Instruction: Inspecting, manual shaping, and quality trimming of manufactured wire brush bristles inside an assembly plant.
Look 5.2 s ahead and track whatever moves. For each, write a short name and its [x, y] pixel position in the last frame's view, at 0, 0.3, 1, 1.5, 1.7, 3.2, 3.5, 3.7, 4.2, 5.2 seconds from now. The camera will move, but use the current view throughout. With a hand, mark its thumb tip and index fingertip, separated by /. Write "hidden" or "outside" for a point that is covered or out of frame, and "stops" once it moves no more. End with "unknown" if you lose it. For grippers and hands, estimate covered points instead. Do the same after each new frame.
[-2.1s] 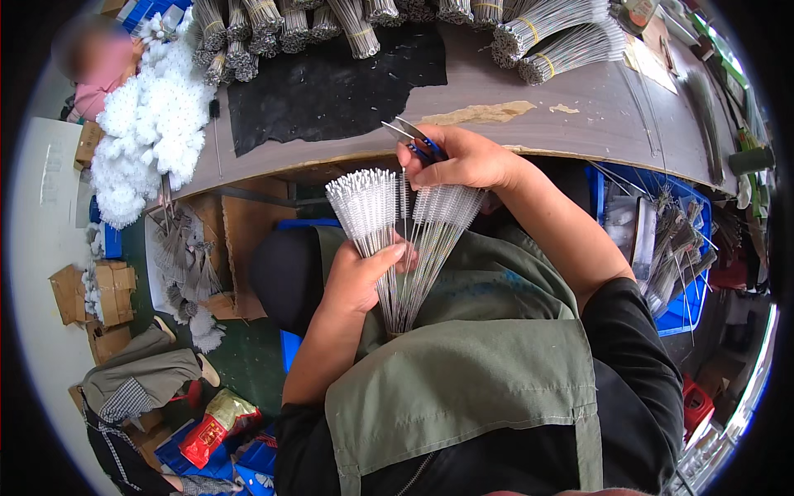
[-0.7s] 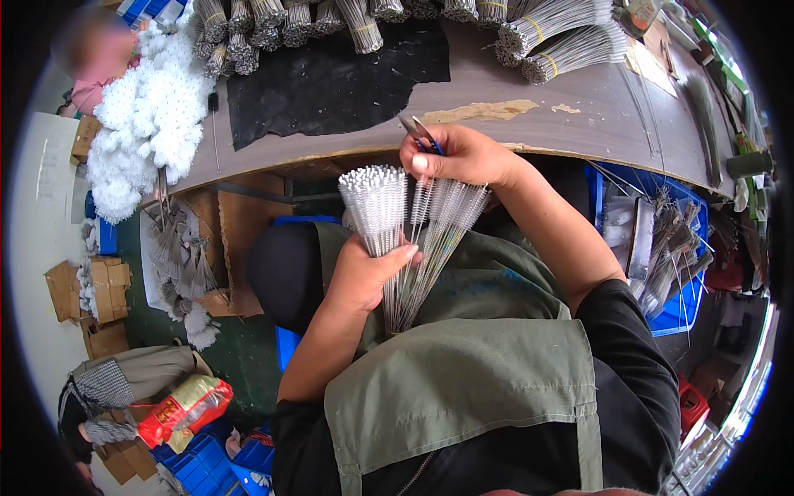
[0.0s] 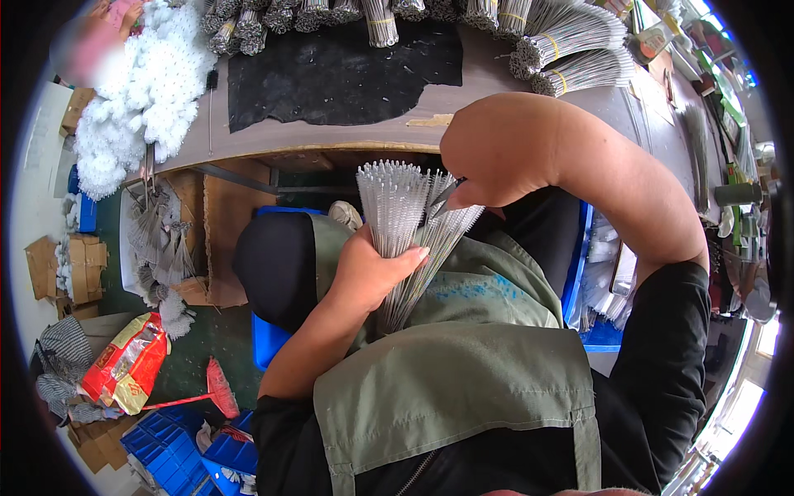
bundle of white-bristled wire brushes: [404, 233] [405, 233] [404, 233] [408, 234] [409, 226] [425, 227] [426, 229] [423, 225] [421, 223] [399, 236]
blue-handled thread snips: [447, 193] [440, 205] [444, 197] [451, 134] [442, 129] [441, 143] [439, 144] [442, 145] [441, 141] [425, 149]
left hand: [420, 248]/[412, 240] [419, 250]/[410, 237] [413, 247]/[405, 236] [409, 246]/[409, 240] [404, 247]/[407, 241] [415, 243]/[419, 239] [416, 254]/[419, 242] [413, 243]/[417, 239] [409, 241]/[412, 235] [395, 248]/[395, 235]
right hand: [455, 199]/[486, 178] [449, 208]/[477, 182] [462, 190]/[495, 174] [442, 153]/[440, 151] [442, 142]/[423, 146] [422, 197]/[433, 182] [421, 190]/[429, 181] [421, 188]/[430, 182] [418, 184]/[426, 174] [409, 189]/[420, 177]

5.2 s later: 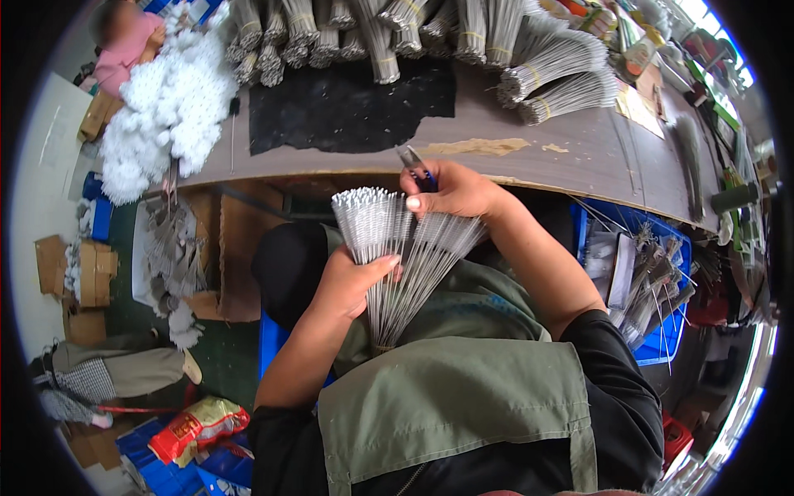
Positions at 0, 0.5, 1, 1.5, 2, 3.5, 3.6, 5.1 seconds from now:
blue-handled thread snips: [419, 172] [415, 179] [417, 139] [390, 156] [417, 166] [406, 173] [409, 173] [421, 245]
left hand: [393, 260]/[394, 250] [389, 258]/[387, 249] [387, 247]/[385, 231] [391, 256]/[392, 245] [392, 257]/[392, 245] [384, 255]/[385, 234] [383, 256]/[385, 236] [394, 257]/[393, 242]
right hand: [405, 207]/[415, 198] [406, 211]/[409, 202] [404, 150]/[398, 173] [393, 167]/[399, 187] [402, 209]/[406, 194] [392, 212]/[397, 199] [394, 213]/[398, 200] [426, 258]/[434, 272]

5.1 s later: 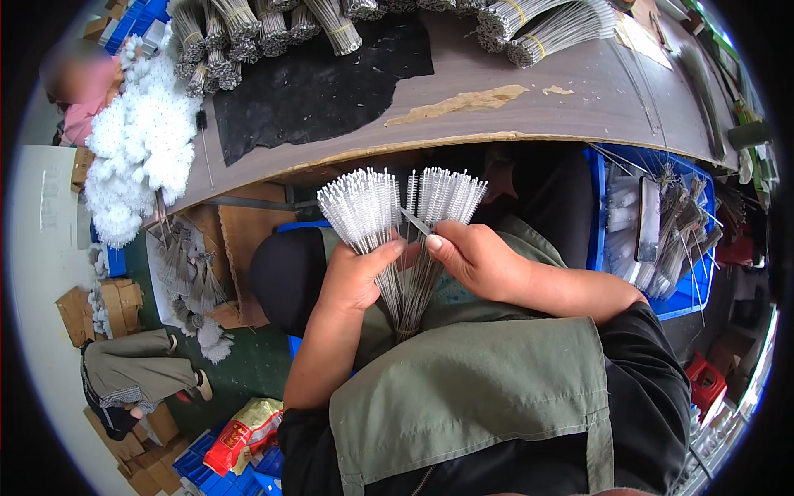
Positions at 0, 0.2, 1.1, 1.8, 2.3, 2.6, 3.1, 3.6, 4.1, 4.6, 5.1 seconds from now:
blue-handled thread snips: [422, 227] [423, 227] [399, 141] [417, 142] [420, 149] [410, 149] [420, 159] [426, 160] [419, 154] [401, 145] [416, 147]
right hand: [429, 243]/[442, 253] [428, 243]/[442, 253] [398, 190]/[398, 169] [405, 183]/[407, 168] [402, 183]/[407, 175] [400, 185]/[401, 175] [410, 198]/[408, 183] [415, 196]/[416, 178] [406, 190]/[410, 182] [395, 194]/[396, 175] [408, 196]/[407, 174]

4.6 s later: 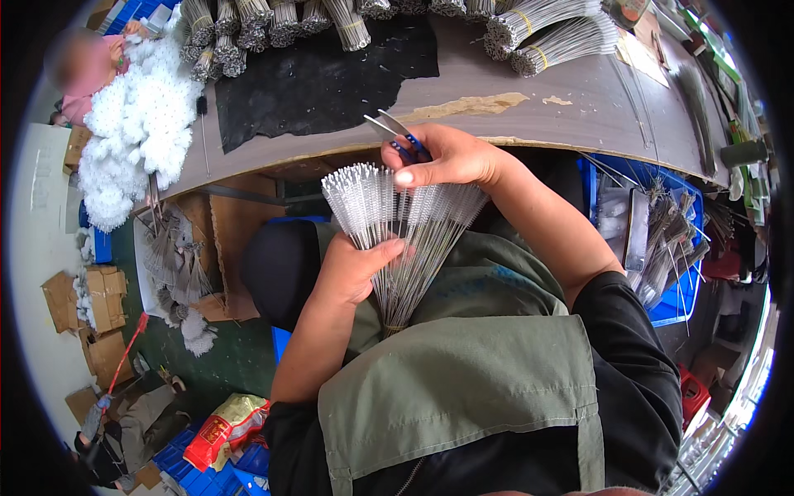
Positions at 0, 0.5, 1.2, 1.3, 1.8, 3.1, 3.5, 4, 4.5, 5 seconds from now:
blue-handled thread snips: [403, 143] [418, 145] [413, 138] [414, 138] [421, 138] [420, 158] [435, 121] [435, 229] stops
right hand: [395, 189]/[396, 171] [407, 193]/[407, 172] [400, 188]/[395, 169] [401, 188]/[394, 168] [400, 189]/[396, 169] [402, 193]/[404, 186] [448, 136]/[430, 143] [442, 225]/[455, 265] [438, 223]/[451, 262] [436, 230]/[455, 255]

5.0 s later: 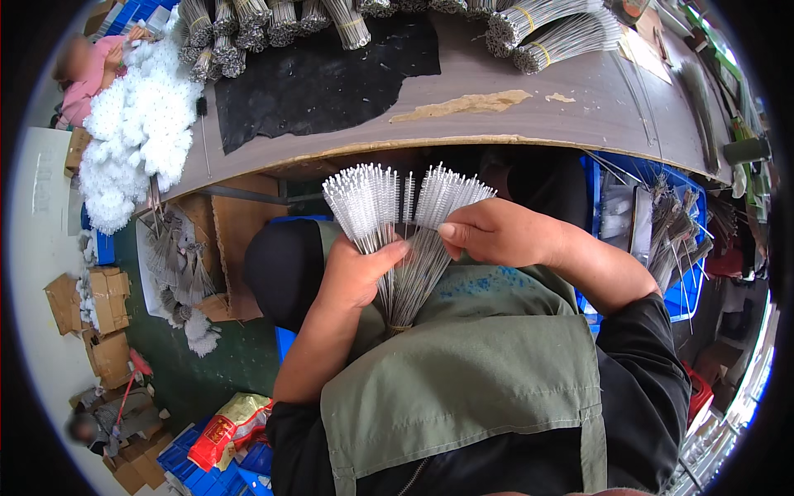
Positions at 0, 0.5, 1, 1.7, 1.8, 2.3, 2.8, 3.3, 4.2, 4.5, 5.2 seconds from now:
blue-handled thread snips: [434, 229] [397, 134] [403, 143] [408, 148] [408, 146] [409, 151] [411, 137] [433, 209] [434, 219] [431, 217] [420, 251]
right hand: [441, 231]/[459, 257] [389, 189]/[391, 163] [397, 187]/[399, 170] [398, 182]/[396, 166] [400, 183]/[401, 166] [398, 178]/[399, 167] [402, 150]/[396, 153] [443, 201]/[447, 235] [443, 210]/[450, 240] [445, 211]/[445, 253] [425, 239]/[418, 272]

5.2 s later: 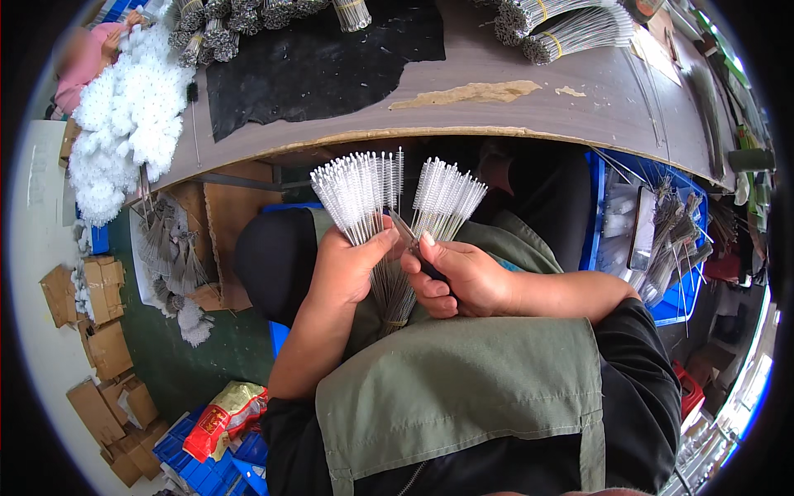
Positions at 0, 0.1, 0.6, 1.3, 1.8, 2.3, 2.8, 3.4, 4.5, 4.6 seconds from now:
blue-handled thread snips: [418, 247] [418, 246] [417, 248] [413, 244] [435, 222] [437, 219] [440, 214] [417, 122] [411, 124] [417, 138]
right hand: [424, 234]/[416, 270] [424, 235]/[416, 270] [423, 234]/[414, 271] [418, 238]/[410, 274] [447, 217]/[459, 259] [446, 215]/[461, 256] [451, 202]/[463, 242] [404, 177]/[410, 161] [398, 170]/[402, 160] [400, 174]/[402, 161]

